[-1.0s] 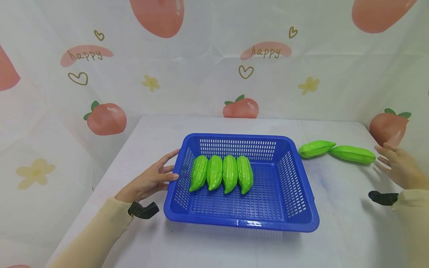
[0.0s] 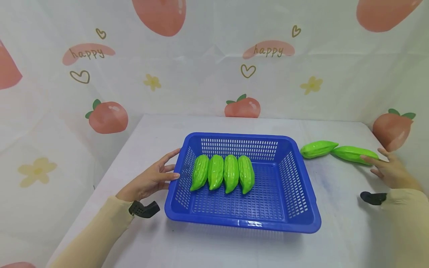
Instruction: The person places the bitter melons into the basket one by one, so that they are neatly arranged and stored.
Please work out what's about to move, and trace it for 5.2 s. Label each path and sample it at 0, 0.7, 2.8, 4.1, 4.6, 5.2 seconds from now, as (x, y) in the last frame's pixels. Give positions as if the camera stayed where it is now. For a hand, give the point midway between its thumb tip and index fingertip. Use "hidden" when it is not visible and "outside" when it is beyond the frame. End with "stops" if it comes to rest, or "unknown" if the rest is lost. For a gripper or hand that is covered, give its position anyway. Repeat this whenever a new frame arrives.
green bitter melon: (356, 155) (356, 155) (342, 127) (282, 152) (277, 154) (269, 157)

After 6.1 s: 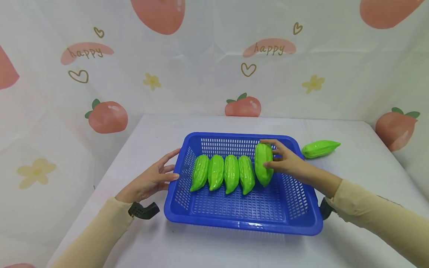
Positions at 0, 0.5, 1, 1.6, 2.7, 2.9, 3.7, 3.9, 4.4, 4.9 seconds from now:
green bitter melon: (263, 165) (262, 167) (262, 168) (264, 174) stops
right hand: (262, 153) (260, 156) (261, 157) (260, 162) (260, 165) (260, 165) (260, 165) (260, 165) (259, 161) (261, 153)

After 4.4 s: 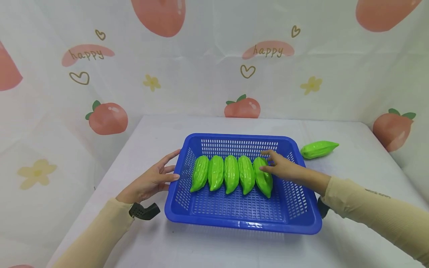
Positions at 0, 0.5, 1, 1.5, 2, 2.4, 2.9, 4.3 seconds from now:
right hand: (259, 161) (261, 153) (275, 142) (317, 115) (330, 126) (319, 132) (313, 147) (322, 141)

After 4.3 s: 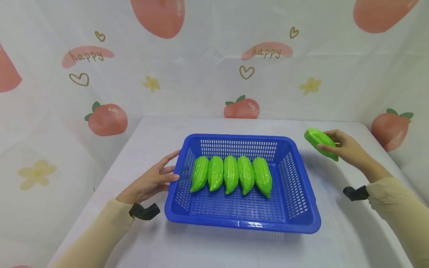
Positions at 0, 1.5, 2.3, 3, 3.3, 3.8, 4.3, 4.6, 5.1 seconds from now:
green bitter melon: (322, 144) (307, 137) (293, 149) (292, 152) (289, 158) (285, 165) (282, 168) (280, 171) (279, 172)
right hand: (321, 141) (317, 126) (303, 137) (301, 141) (297, 145) (290, 152) (286, 154) (282, 157) (280, 160)

